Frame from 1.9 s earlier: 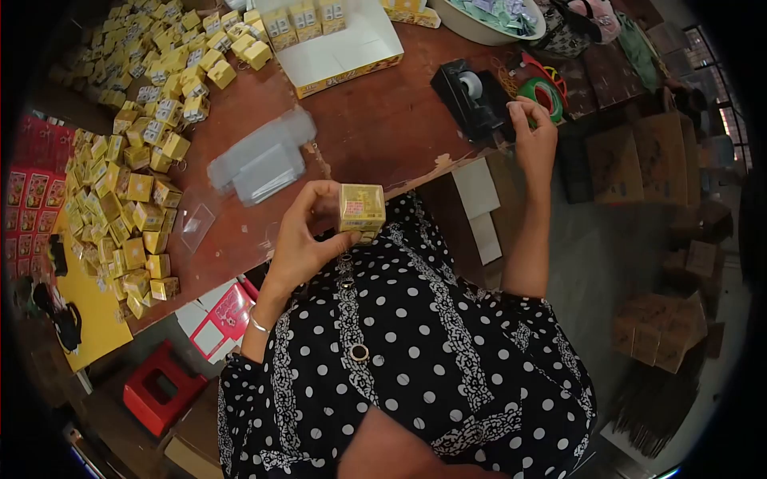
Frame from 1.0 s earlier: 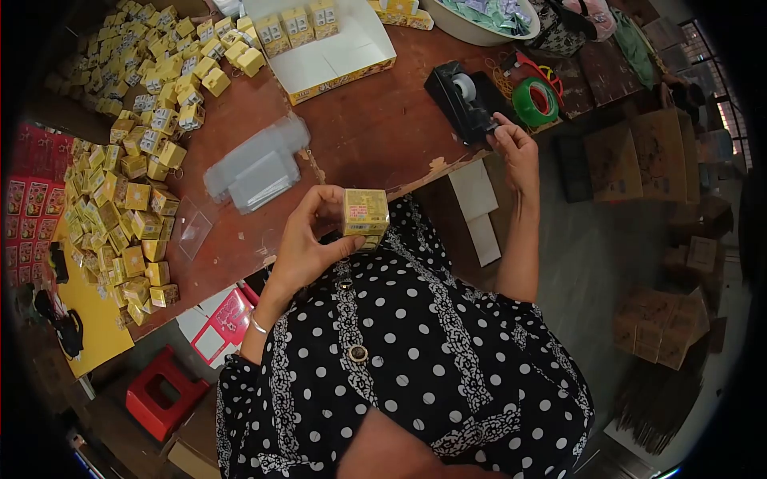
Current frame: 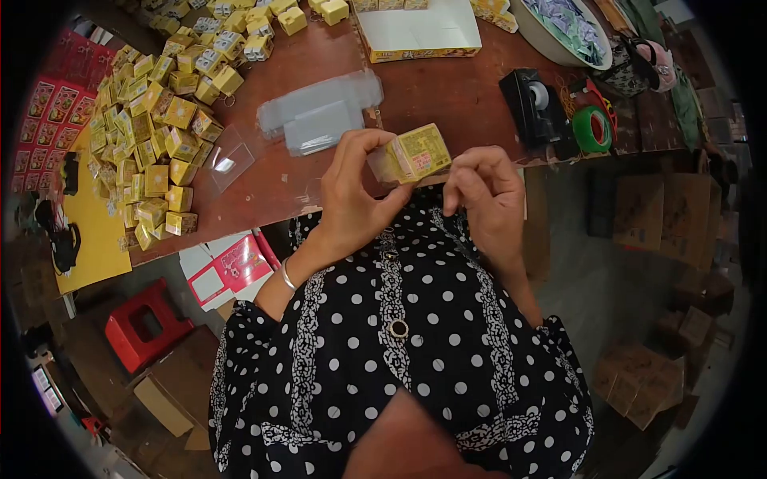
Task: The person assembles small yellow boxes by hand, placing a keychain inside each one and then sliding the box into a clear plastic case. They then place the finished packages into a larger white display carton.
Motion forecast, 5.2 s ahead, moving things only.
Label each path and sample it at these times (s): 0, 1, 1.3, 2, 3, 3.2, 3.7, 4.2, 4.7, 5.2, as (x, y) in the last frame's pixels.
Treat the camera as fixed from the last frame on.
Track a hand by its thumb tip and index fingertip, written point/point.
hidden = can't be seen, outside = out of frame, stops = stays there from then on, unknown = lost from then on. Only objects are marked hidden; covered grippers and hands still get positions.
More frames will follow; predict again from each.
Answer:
clear case packed with yellow box and keychain: (410, 156) (410, 158) (402, 155) outside outside outside outside outside outside outside
white and yellow display carton: (417, 26) (417, 26) (417, 26) (417, 26) (407, 24) (409, 27) (407, 28) (405, 28) (401, 21) (391, 24)
left hand: (405, 179)/(389, 139) (413, 189)/(389, 147) (396, 180)/(381, 137) (376, 122)/(387, 75) (406, 60)/(410, 55) (414, 69)/(419, 65) (415, 70)/(418, 66) (409, 74)/(416, 67) (339, 78)/(330, 39) (305, 98)/(302, 83)
right hand: (460, 171)/(456, 165) (418, 179)/(419, 146) (444, 146)/(434, 118) (460, 15)/(472, 2) outside (462, 1)/outside (439, 2)/outside outside (451, 13)/outside (404, 93)/(397, 78)

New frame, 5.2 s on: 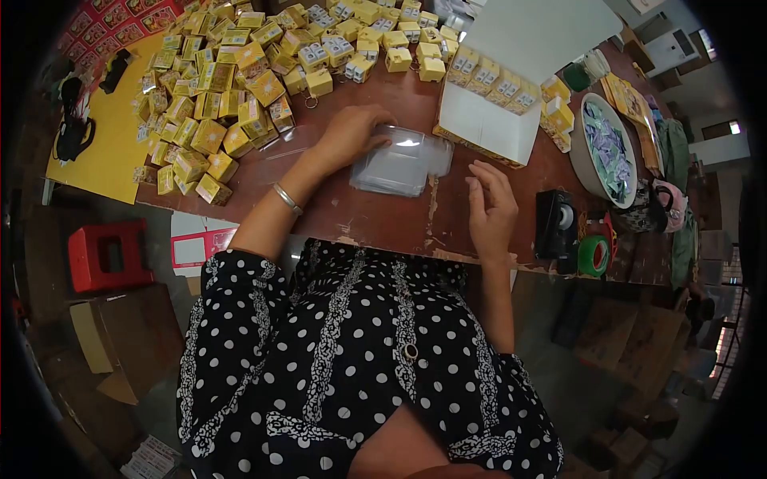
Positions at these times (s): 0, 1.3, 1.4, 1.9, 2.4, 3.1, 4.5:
clear plastic case: (401, 156) (330, 244) (329, 244) (303, 218) (330, 211) (352, 221) (389, 253)
small yellow printed box: hidden (249, 93) (248, 94) (279, 122) (364, 187) (365, 194) (391, 235)
left hand: (388, 141)/(390, 126) (341, 258)/(339, 225) (340, 260)/(336, 228) (313, 235)/(303, 193) (360, 231)/(338, 179) (375, 230)/(350, 174) (387, 227)/(375, 204)
right hand: (475, 182)/(475, 167) (295, 127)/(292, 102) (264, 131)/(258, 99) (302, 141)/(297, 96) (390, 196)/(372, 151) (393, 198)/(374, 168) (404, 227)/(409, 215)

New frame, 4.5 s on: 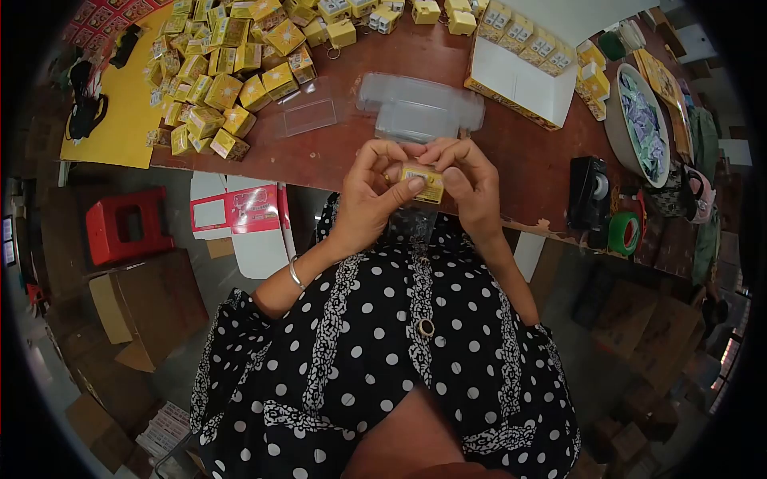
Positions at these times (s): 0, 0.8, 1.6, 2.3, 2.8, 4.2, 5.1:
clear plastic case: (417, 206) (424, 218) (423, 214) (374, 149) (412, 156) (431, 128) (438, 110)
small yellow printed box: (421, 184) (431, 197) (400, 212) (364, 157) (408, 167) (401, 88) (406, 103)
yellow cube keychain: (461, 22) (461, 22) (460, 23) (470, 13) (487, 81) (428, 132) (435, 108)
left hand: (416, 177)/(403, 153) (429, 197)/(422, 168) (387, 227)/(422, 175) (361, 166)/(377, 127) (408, 179)/(395, 119) (394, 136)/(422, 100) (408, 133)/(437, 77)
right hand: (435, 179)/(440, 166) (437, 174)/(442, 181) (458, 36)/(457, 21) (483, 15)/outside (512, 104)/(515, 66) (509, 148)/(509, 130) (470, 148)/(491, 141)

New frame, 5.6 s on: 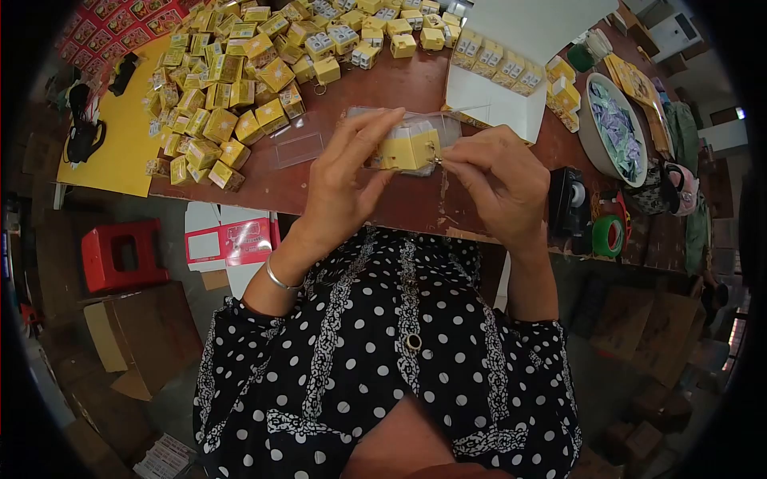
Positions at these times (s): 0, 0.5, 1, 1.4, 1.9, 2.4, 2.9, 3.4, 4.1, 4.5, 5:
clear plastic case: (405, 146) (409, 153) (412, 156) (432, 192) (419, 254) (417, 259) (417, 260) (417, 261) (448, 245) (447, 245) (454, 246)
small yellow printed box: (379, 153) (386, 161) (393, 164) (428, 219) (414, 272) (413, 273) (413, 274) (413, 274) (441, 265) (440, 265) (447, 266)
yellow cube keychain: (411, 147) (418, 154) (423, 154) (433, 186) (421, 247) (419, 254) (419, 256) (420, 255) (450, 237) (449, 238) (456, 239)
left hand: (386, 171)/(403, 110) (400, 181)/(411, 120) (407, 187)/(412, 124) (424, 223)/(413, 145) (411, 249)/(417, 216) (411, 249)/(412, 237) (418, 242)/(423, 233) (407, 263)/(421, 241) (434, 246)/(445, 230) (435, 246)/(445, 228) (441, 245)/(453, 227)
right hand: (450, 162)/(453, 149) (463, 153)/(462, 140) (445, 166)/(445, 154) (438, 217)/(451, 153) (428, 249)/(430, 224) (430, 255)/(433, 239) (432, 239)/(436, 235) (434, 256)/(437, 249) (583, 222)/(576, 225) (586, 225)/(579, 228) (578, 238)/(574, 237)

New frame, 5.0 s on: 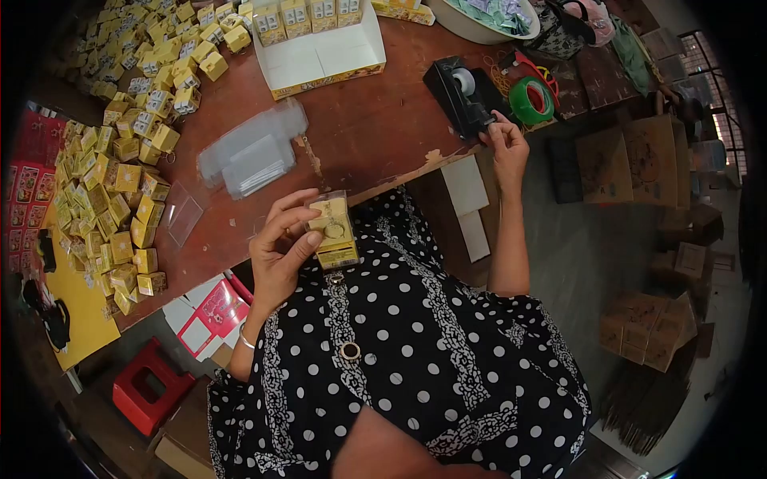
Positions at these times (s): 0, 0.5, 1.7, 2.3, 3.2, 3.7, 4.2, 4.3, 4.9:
clear plastic case: (332, 229) (320, 197) (316, 191) (329, 203) (347, 209) (349, 210) (353, 207) (352, 205) (314, 186)
small yellow printed box: (337, 253) (325, 222) (320, 219) (330, 197) (347, 203) (350, 205) (354, 202) (353, 200) (320, 181)
yellow cube keychain: (330, 220) (319, 187) (315, 183) (316, 217) (349, 228) (350, 229) (355, 227) (353, 227) (299, 203)
left hand: (319, 236)/(318, 212) (315, 210)/(312, 184) (311, 209)/(303, 190) (330, 228)/(317, 180) (345, 235)/(328, 192) (345, 238)/(329, 194) (350, 236)/(335, 191) (351, 235)/(334, 189) (320, 214)/(290, 178)
right hand: (493, 124)/(488, 125) (417, 165)/(411, 156) (322, 207)/(309, 152) (345, 217)/(341, 141) (488, 104)/(485, 113) (497, 122)/(490, 128) (491, 124)/(487, 128) (491, 123)/(488, 126) (454, 135)/(453, 139)

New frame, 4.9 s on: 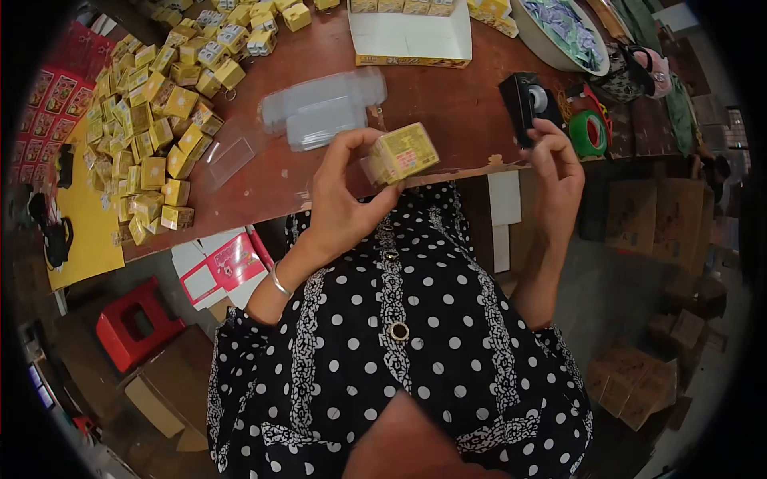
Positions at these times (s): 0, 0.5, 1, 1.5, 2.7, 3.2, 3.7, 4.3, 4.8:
clear plastic case: (399, 154) (405, 158) (409, 172) (412, 172) (392, 152) (385, 111) (408, 88) (364, 3) (363, 5)
small yellow printed box: (406, 151) (406, 150) (409, 160) (413, 162) (407, 152) (402, 124) (406, 108) (362, 13) (362, 15)
yellow cube keychain: (380, 166) (403, 186) (412, 199) (414, 201) (374, 153) (371, 102) (409, 80) outside outside
left hand: (397, 183)/(377, 139) (408, 184)/(384, 141) (411, 189)/(389, 151) (412, 190)/(393, 153) (393, 179)/(377, 101) (388, 135)/(374, 104) (389, 138)/(380, 66) (393, 106)/(392, 58) (326, 106)/(319, 64)
right hand: (538, 144)/(535, 147) (433, 171)/(431, 170) (428, 164)/(429, 160) (426, 163)/(433, 132) (421, 153)/(410, 121) (401, 159)/(425, 112) (436, 103)/(428, 60) (375, 9)/outside (386, 10)/outside

